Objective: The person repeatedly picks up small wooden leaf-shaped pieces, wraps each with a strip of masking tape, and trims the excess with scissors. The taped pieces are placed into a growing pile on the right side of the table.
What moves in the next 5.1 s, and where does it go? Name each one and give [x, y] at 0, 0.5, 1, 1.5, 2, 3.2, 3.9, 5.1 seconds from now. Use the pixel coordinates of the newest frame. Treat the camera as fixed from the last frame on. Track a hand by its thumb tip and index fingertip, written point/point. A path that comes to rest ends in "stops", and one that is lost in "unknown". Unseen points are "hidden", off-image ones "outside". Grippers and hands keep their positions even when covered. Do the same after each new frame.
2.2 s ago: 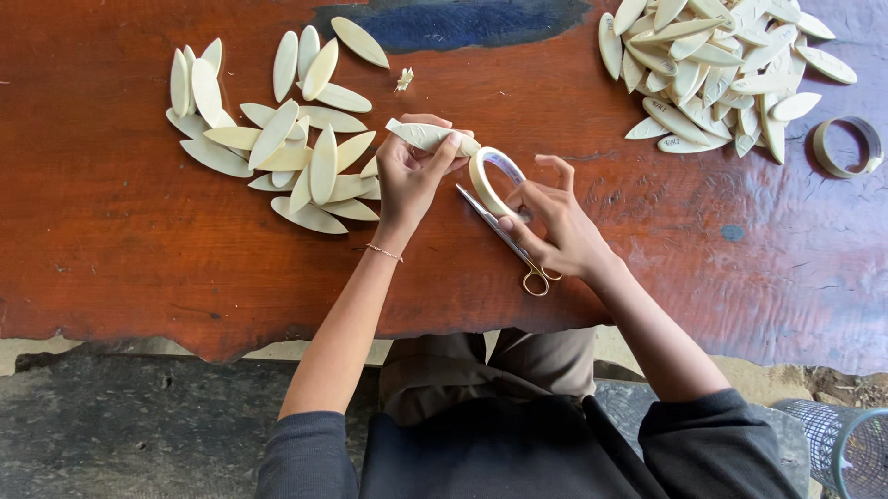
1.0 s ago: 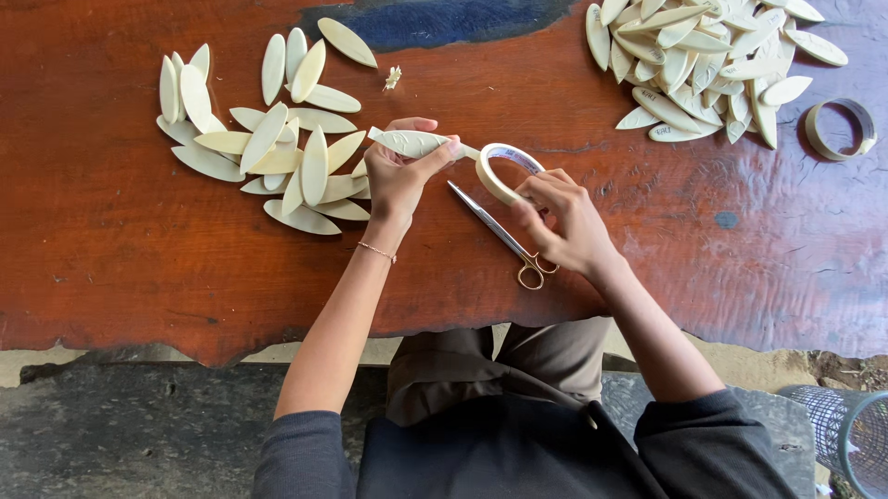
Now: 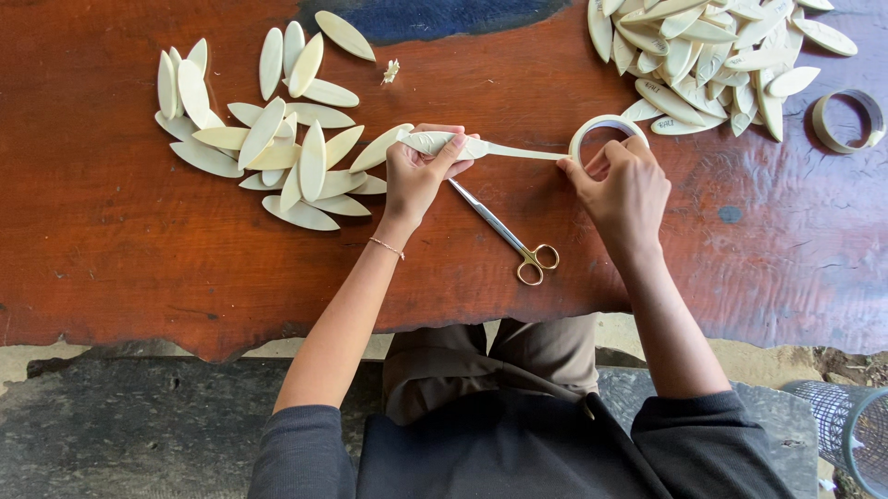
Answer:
gold-handled scissors: [495, 223] [496, 222] [507, 231] [522, 227] [489, 213] [474, 223] [572, 113] [578, 118]
leaf-shaped wooden piece: [443, 144] [444, 141] [443, 143] [445, 143] [445, 141] [418, 125] [461, 147] [470, 157]
left hand: [464, 134]/[461, 130] [465, 137]/[462, 126] [463, 140]/[461, 130] [464, 141]/[464, 131] [465, 139]/[464, 129] [431, 118]/[435, 110] [486, 155]/[475, 133] [483, 162]/[484, 147]
right hand: [565, 168]/[593, 179] [545, 274]/[543, 249] [527, 295]/[544, 280] [521, 275]/[511, 283] [473, 257]/[468, 269] [474, 260]/[465, 286] [482, 168]/[489, 161] [488, 168]/[503, 168]

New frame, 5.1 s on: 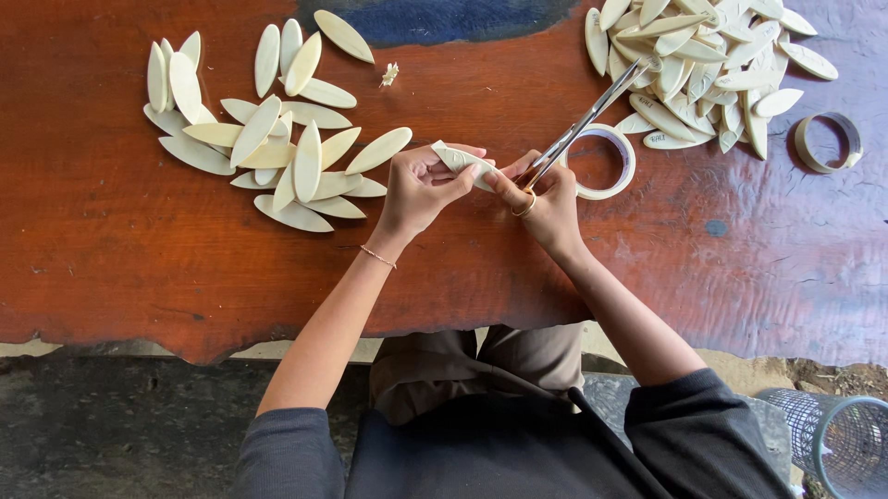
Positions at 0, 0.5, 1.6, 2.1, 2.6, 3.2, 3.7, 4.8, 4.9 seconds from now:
gold-handled scissors: [574, 132] [573, 129] [591, 129] [606, 130] [495, 158] [474, 170] stops
leaf-shaped wooden piece: [468, 165] [464, 156] [501, 166] [498, 176] [411, 114] [397, 108] stops
left hand: [481, 171]/[482, 156] [471, 160]/[471, 142] [452, 162]/[491, 125] [491, 192]/[493, 174] [417, 120]/[414, 119] [405, 111]/[396, 106] stops
right hand: [486, 176]/[500, 177] [487, 179]/[495, 164] [514, 151]/[513, 156] [502, 163]/[514, 149] [465, 220]/[477, 216] [467, 232]/[490, 235] [473, 231]/[494, 236] [475, 234]/[501, 238] [474, 233]/[502, 238]

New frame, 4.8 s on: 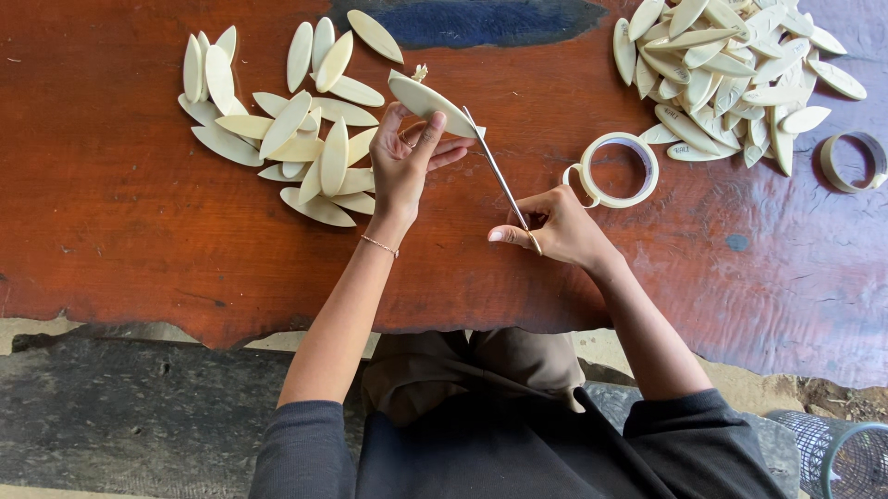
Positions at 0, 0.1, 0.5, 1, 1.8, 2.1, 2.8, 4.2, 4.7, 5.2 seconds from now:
gold-handled scissors: [498, 175] [498, 174] [513, 162] [518, 170] [507, 162] [552, 136] [576, 122] [527, 162] [524, 163] [576, 134]
leaf-shaped wooden piece: [433, 107] [433, 106] [431, 110] [462, 139] [478, 156] [491, 159] [512, 167] [486, 146] [482, 145] [472, 144]
small tape scrap: hidden hidden [500, 110] [523, 118] [504, 117] [566, 88] [595, 69] [525, 116] [519, 118] [593, 79]
left hand: [440, 115]/[431, 110] [441, 116]/[430, 111] [439, 114]/[429, 107] [468, 138]/[453, 134] [486, 147]/[468, 149] [498, 154]/[498, 129] [509, 172]/[510, 160] [484, 148]/[486, 143] [481, 150]/[485, 144] [471, 151]/[473, 144]
right hand: [499, 237]/[524, 242] [498, 236]/[525, 242] [493, 218]/[523, 235] [483, 220]/[497, 223] [488, 221]/[509, 235] [497, 196]/[501, 193] [518, 172]/[528, 170] [508, 226]/[528, 229] [504, 224]/[533, 229] [525, 194]/[545, 215]

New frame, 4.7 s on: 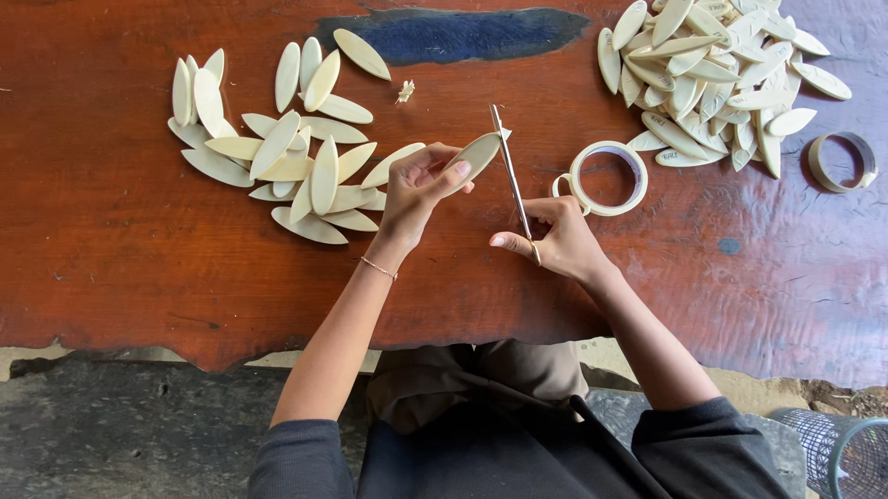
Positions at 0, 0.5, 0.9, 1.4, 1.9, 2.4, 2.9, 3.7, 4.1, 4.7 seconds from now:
gold-handled scissors: [512, 177] [562, 147] [511, 186] [517, 169] [508, 181] [535, 162] [524, 252] [557, 253] [575, 137] [529, 159]
leaf-shaped wooden piece: [469, 162] [459, 161] [458, 164] [454, 163] [476, 173] [468, 156] [532, 147] [737, 103] stops
small tape scrap: [505, 133] [576, 93] [500, 141] [507, 124] [505, 137] [543, 113] [515, 224] [532, 159] [540, 128] [494, 162]
left hand: [468, 167]/[473, 160] [458, 167]/[461, 161] [457, 169]/[460, 163] [456, 167]/[461, 158] [476, 171]/[475, 160] [466, 154]/[465, 144] [544, 130]/[538, 117] [684, 84]/[718, 84] [462, 131]/[490, 116] [486, 170]/[486, 162]
right hand: [494, 238]/[524, 242] [514, 208]/[535, 228] [496, 249]/[520, 246] [501, 233]/[540, 244] [489, 244]/[511, 243] [497, 218]/[512, 238] [503, 279]/[528, 271] [522, 264]/[542, 262] [581, 179]/[617, 131] [556, 184]/[576, 127]

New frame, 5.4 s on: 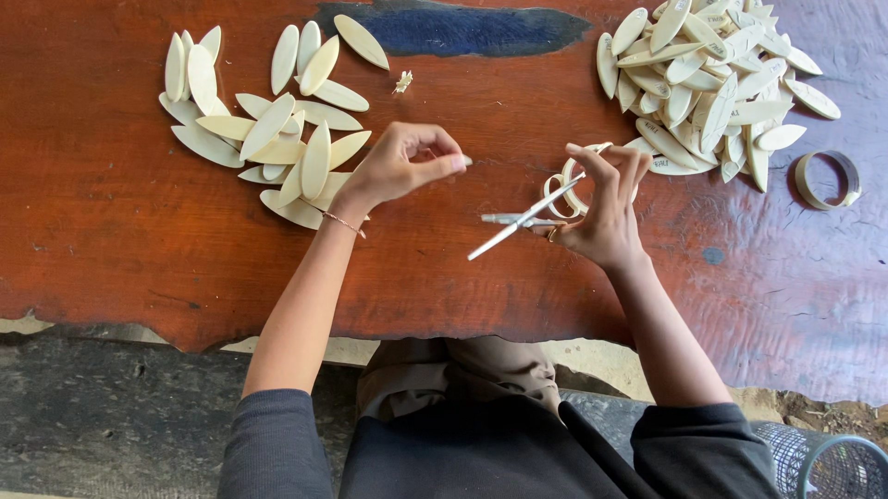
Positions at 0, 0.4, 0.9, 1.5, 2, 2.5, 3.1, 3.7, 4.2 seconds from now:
gold-handled scissors: [524, 219] [529, 192] [525, 202] [520, 205] [515, 205] [507, 172] [531, 161] [522, 179] [494, 211]
small tape scrap: [466, 161] [403, 61] [407, 73] [412, 85] hidden hidden hidden hidden hidden
left hand: [465, 166]/[467, 165] [397, 58]/[388, 70] [404, 86]/[396, 103] [406, 84]/[399, 97] [411, 96]/[407, 101] [408, 127]/[403, 137] [503, 163]/[510, 155] [484, 187]/[492, 172] [360, 79]/[386, 93]
right hand: [520, 227]/[573, 145] [533, 205]/[583, 142] [525, 203]/[573, 148] [521, 206]/[566, 150] [515, 209]/[558, 154] [532, 183]/[564, 141] [570, 164]/[600, 127] [565, 173]/[589, 137] [519, 226]/[557, 223]

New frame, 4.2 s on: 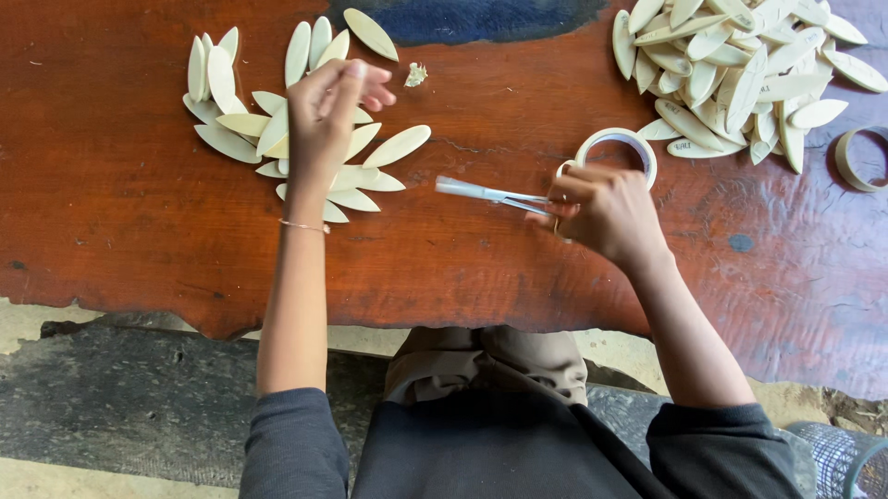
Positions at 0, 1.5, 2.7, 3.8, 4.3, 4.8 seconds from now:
masking tape roll: [616, 164] [606, 171] [541, 219] [532, 210] stops
gold-handled scissors: [505, 198] [503, 228] stops
leaf-shaped wooden piece: [397, 147] [453, 142] [491, 167] stops
left hand: [361, 67]/[388, 80] [447, 125]/[499, 135] [488, 151]/[490, 124] [498, 163]/[509, 140] stops
right hand: [531, 212]/[569, 209] [562, 195]/[551, 188] [529, 182]/[533, 176] [495, 154]/[506, 156] stops

